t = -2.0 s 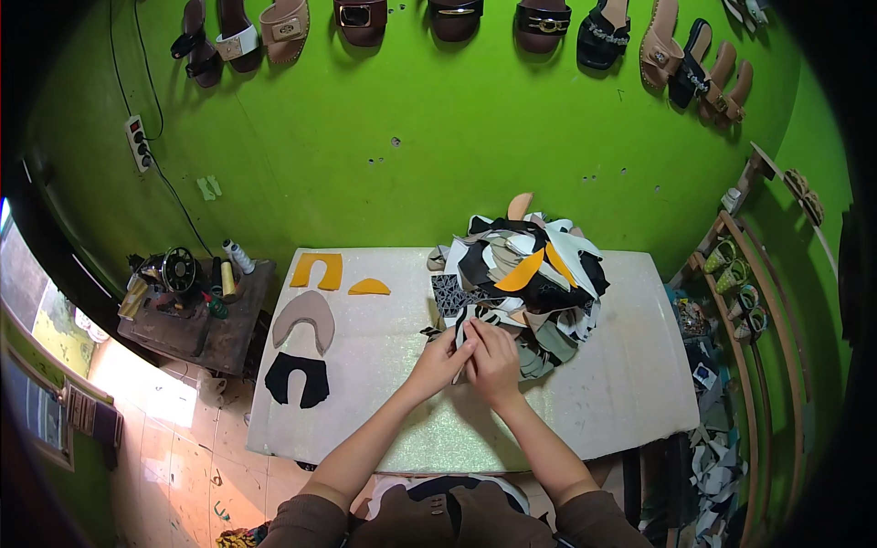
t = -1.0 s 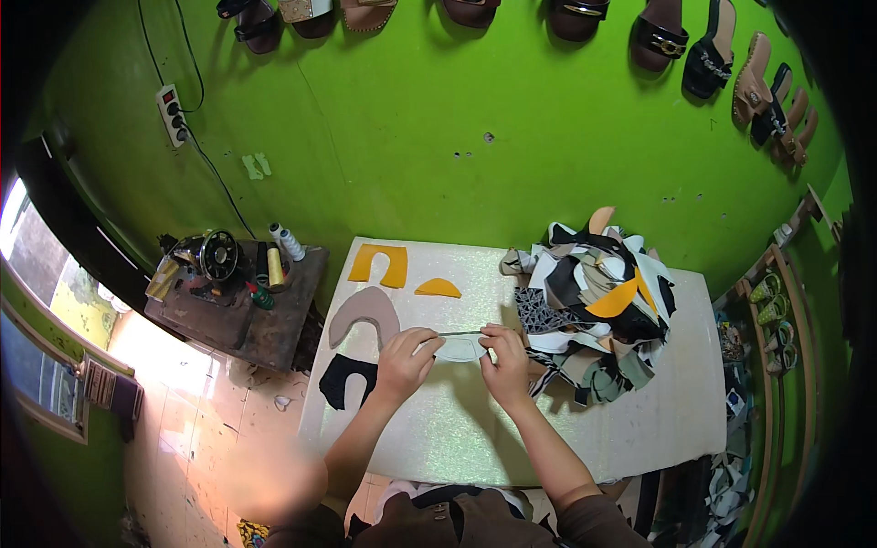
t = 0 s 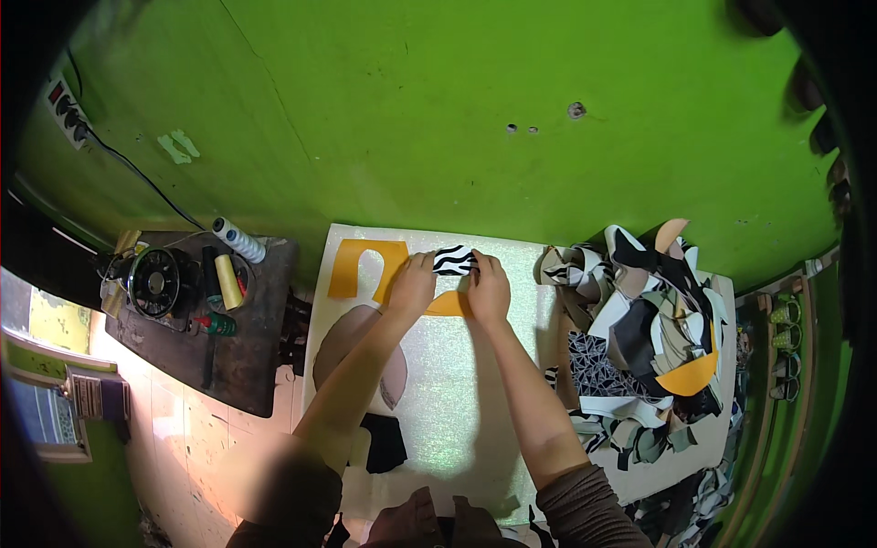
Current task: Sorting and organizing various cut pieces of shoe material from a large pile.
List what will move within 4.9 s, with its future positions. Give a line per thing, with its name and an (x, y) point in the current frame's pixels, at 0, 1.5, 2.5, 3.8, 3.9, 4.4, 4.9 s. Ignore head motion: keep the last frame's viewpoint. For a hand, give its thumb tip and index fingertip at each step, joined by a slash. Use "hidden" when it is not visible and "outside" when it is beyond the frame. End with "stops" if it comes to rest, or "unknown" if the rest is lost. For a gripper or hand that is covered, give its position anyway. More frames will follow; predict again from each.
yellow half-moon piece: (689, 375) (689, 375) (689, 375) (672, 322) (679, 320) (680, 327) (678, 382)
yellow half-moon piece: (714, 342) (714, 342) (714, 342) (697, 332) (694, 330) (708, 360) (677, 375)
left hand: (432, 275)/(430, 252) (457, 297)/(460, 286) (625, 378)/(629, 365) (649, 320)/(638, 309) (658, 320)/(646, 297) (663, 337)/(662, 299) (662, 385)/(666, 349)
right hand: (474, 272)/(476, 251) (473, 292)/(472, 279) (643, 384)/(655, 365) (694, 351)/(701, 340) (689, 350)/(696, 341) (721, 355)/(722, 342) (681, 382)/(680, 370)

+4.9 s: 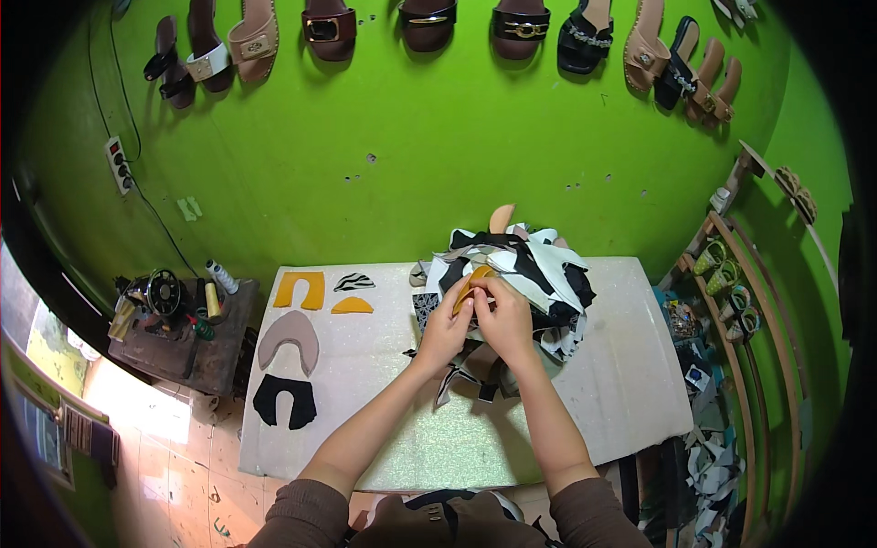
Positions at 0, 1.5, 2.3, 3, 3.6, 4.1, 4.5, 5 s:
yellow half-moon piece: (470, 286) (346, 317) (348, 307) stops
yellow half-moon piece: (474, 285) (346, 317) (348, 307) stops
black patterned U-shaped piece: (544, 321) (544, 321) (544, 321) (544, 321) (544, 321) (544, 321) (528, 314) (503, 300)
left hand: (467, 298)/(469, 276) (343, 327)/(346, 317) (347, 319)/(348, 308) (357, 336)/(354, 311) (371, 342)/(377, 320) (455, 324)/(461, 294) (519, 324)/(515, 289) (494, 306)/(485, 279)
right hand: (480, 289)/(479, 283) (358, 334)/(358, 306) (363, 325)/(367, 302) (361, 335)/(366, 310) (373, 357)/(373, 339) (462, 334)/(452, 310) (540, 321)/(549, 300) (528, 307)/(531, 285)

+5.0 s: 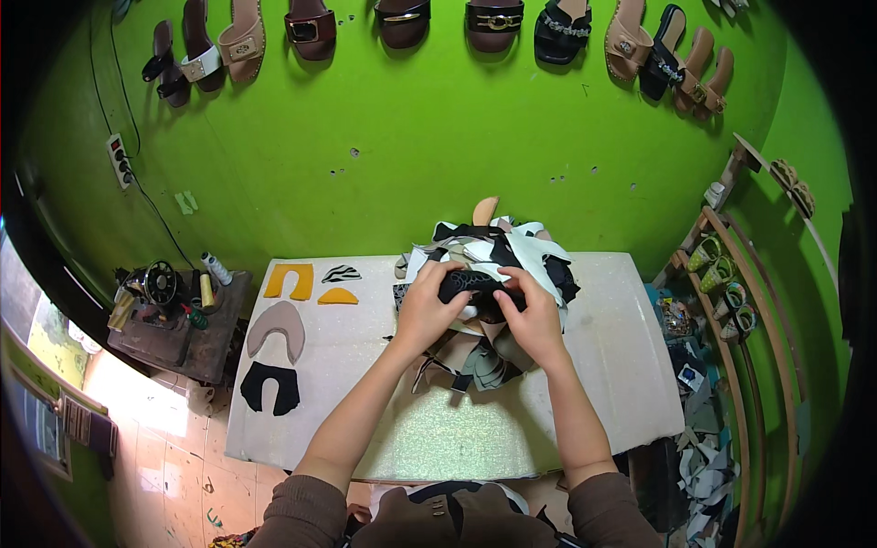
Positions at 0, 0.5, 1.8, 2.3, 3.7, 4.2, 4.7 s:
black patterned U-shaped piece: (473, 288) (447, 295) (411, 314) (418, 320) (429, 357) (432, 344) (414, 305)
black U-shaped piece: hidden hidden (459, 362) (448, 371) (450, 377) (455, 369) (419, 315)
left hand: (466, 294)/(457, 267) (438, 285)/(431, 271) (398, 305)/(410, 292) (406, 302)/(423, 299) (414, 360)/(430, 355) (424, 353)/(437, 357) (397, 298)/(409, 300)
right hand: (500, 296)/(503, 274) (463, 304)/(467, 280) (454, 391)/(466, 380) (464, 372)/(424, 353) (433, 368)/(438, 351) (442, 346)/(450, 337) (490, 308)/(508, 321)

